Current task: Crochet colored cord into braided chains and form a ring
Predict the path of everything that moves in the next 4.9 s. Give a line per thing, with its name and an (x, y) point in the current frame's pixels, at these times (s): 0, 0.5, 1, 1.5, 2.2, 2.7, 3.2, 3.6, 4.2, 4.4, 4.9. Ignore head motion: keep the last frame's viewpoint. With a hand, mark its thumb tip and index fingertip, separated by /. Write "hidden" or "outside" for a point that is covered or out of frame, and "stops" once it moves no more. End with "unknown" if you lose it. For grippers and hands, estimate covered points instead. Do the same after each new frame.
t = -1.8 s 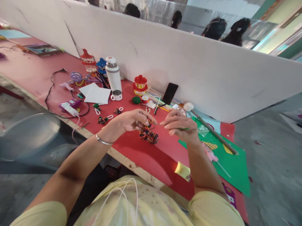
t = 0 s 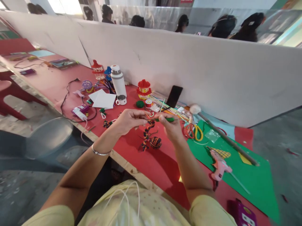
green-handled crochet hook: (169, 119) (166, 119) (166, 120) (166, 121) (172, 119) (169, 125) (170, 127) (172, 120) (171, 126) (173, 123) (172, 130)
multicolored braided cord chain: (148, 131) (145, 125) (145, 124) (146, 125) (146, 127) (146, 124) (145, 126) (148, 130) (147, 126) (146, 126) (151, 126)
left hand: (149, 123)/(151, 115) (148, 117)/(148, 111) (147, 117)/(149, 109) (148, 115)/(148, 111) (149, 118)/(152, 110) (149, 114)/(148, 107) (149, 120)/(151, 115) (148, 121)/(151, 116) unknown
right hand: (158, 117)/(155, 119) (157, 115)/(153, 116) (157, 115)/(153, 115) (156, 116)/(152, 115) (166, 117)/(160, 118) (155, 123)/(153, 119) (156, 125)/(152, 124) (169, 115)/(164, 119) (158, 123)/(153, 121) (161, 121)/(156, 118) (157, 125)/(156, 119)

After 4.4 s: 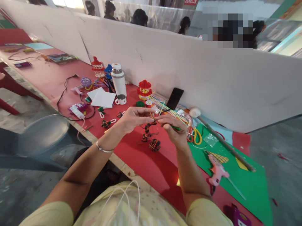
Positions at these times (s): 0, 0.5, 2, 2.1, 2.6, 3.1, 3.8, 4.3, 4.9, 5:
green-handled crochet hook: (176, 128) (174, 135) (186, 129) (186, 128) (183, 125) (174, 125) (183, 130) (185, 133) (173, 121) (174, 120)
multicolored braided cord chain: (147, 129) (153, 130) (148, 131) (148, 133) (148, 133) (155, 133) (152, 131) (149, 131) (151, 131) (151, 130)
left hand: (155, 121)/(156, 112) (158, 119)/(159, 110) (156, 124)/(157, 118) (156, 125)/(158, 119) (156, 124)/(159, 115) (161, 123)/(162, 111) (159, 121)/(159, 111) (156, 122)/(157, 111) (161, 117)/(161, 107) (162, 116)/(160, 106)
right hand: (163, 126)/(159, 122) (159, 129)/(158, 123) (171, 130)/(169, 124) (173, 128)/(170, 124) (176, 123)/(170, 122) (169, 122)/(164, 120) (169, 129)/(168, 121) (167, 133)/(166, 125) (175, 119)/(168, 117) (175, 119)/(168, 117)

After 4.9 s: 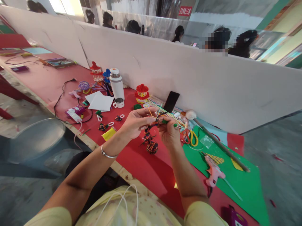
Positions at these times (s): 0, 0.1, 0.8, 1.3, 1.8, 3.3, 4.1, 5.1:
green-handled crochet hook: (169, 123) (169, 122) (172, 128) (176, 126) (183, 129) (173, 126) (173, 135) (171, 126)
multicolored braided cord chain: (148, 132) (148, 132) (153, 128) (152, 130) (147, 131) (150, 132) (154, 130) (149, 131)
right hand: (170, 121)/(164, 119) (170, 120)/(164, 119) (166, 123)/(164, 118) (168, 127)/(166, 121) (171, 129)/(168, 124) (172, 124)/(166, 123) (158, 132)/(158, 125) (165, 123)/(160, 119)

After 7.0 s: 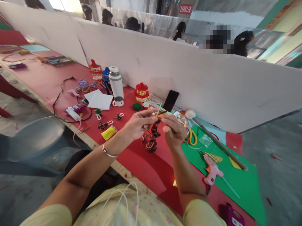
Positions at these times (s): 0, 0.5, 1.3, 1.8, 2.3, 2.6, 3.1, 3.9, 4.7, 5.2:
green-handled crochet hook: (172, 129) (179, 131) (170, 120) (172, 120) (176, 122) (179, 123) (182, 128) (180, 130) (183, 128) (169, 122)
multicolored braided cord chain: (154, 129) (146, 133) (151, 128) (154, 126) (151, 127) (149, 128) (146, 129) (145, 129) (146, 131) (151, 130)
left hand: (159, 118)/(158, 110) (153, 122)/(156, 113) (158, 115)/(158, 106) (161, 113)/(159, 103) (159, 113)/(158, 104) (156, 114)/(157, 106) (154, 116)/(156, 110) (153, 115)/(155, 108) (153, 119)/(156, 114) (157, 121)/(159, 115)
right hand: (161, 129)/(162, 121) (164, 130)/(163, 125) (172, 118)/(166, 116) (174, 117)/(168, 115) (173, 121)/(170, 116) (172, 124)/(170, 118) (168, 130)/(166, 122) (162, 131)/(163, 123) (171, 128)/(168, 124) (170, 120)/(164, 118)

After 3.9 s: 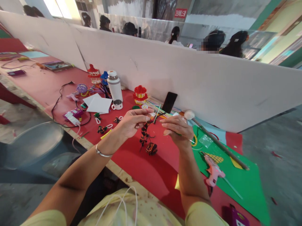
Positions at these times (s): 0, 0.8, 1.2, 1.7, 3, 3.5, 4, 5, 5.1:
green-handled crochet hook: (178, 133) (182, 131) (168, 125) (171, 122) (172, 123) (175, 123) (170, 124) stops
multicolored braided cord chain: (144, 132) (145, 135) (150, 133) (148, 133) (148, 132) (148, 131) (151, 132) (148, 131) (147, 133)
left hand: (151, 118)/(154, 112) (152, 122)/(155, 117) (156, 124)/(158, 118) (156, 120)/(156, 115) (155, 117)/(154, 115) (155, 117)/(153, 114) (158, 122)/(157, 112) (155, 120)/(154, 111) (156, 120)/(154, 109)
right hand: (161, 134)/(162, 126) (170, 131)/(166, 127) (168, 122)/(162, 121) (173, 118)/(165, 118) (170, 116)/(166, 119) (174, 116)/(169, 118) (168, 119)/(163, 118) (169, 119)/(162, 119) (165, 122)/(161, 119)

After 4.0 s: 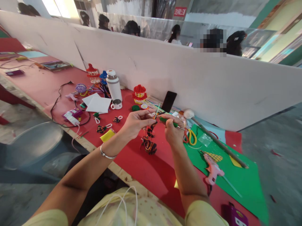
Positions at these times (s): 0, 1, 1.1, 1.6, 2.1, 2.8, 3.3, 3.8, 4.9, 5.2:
green-handled crochet hook: (169, 122) (169, 123) (169, 124) (167, 120) (173, 124) (167, 134) (165, 136) (171, 131) (154, 159) (150, 159)
multicolored braided cord chain: (150, 131) (147, 130) (146, 132) (150, 131) (146, 134) (150, 129) (147, 131) (143, 130) (125, 150) (129, 155)
left hand: (157, 121)/(156, 111) (154, 119)/(153, 111) (154, 119)/(153, 108) (155, 121)/(156, 114) (154, 121)/(154, 118) (152, 117)/(152, 111) (154, 117)/(151, 109) (149, 121)/(149, 116) (139, 140)/(146, 122) (138, 143)/(146, 125)
right hand: (167, 118)/(162, 117) (168, 118)/(161, 118) (163, 121)/(160, 118) (177, 116)/(166, 117) (175, 119)/(167, 122) (157, 128)/(154, 123) (153, 131)/(151, 125) (157, 129)/(154, 126) (143, 148)/(141, 144) (138, 155)/(140, 147)

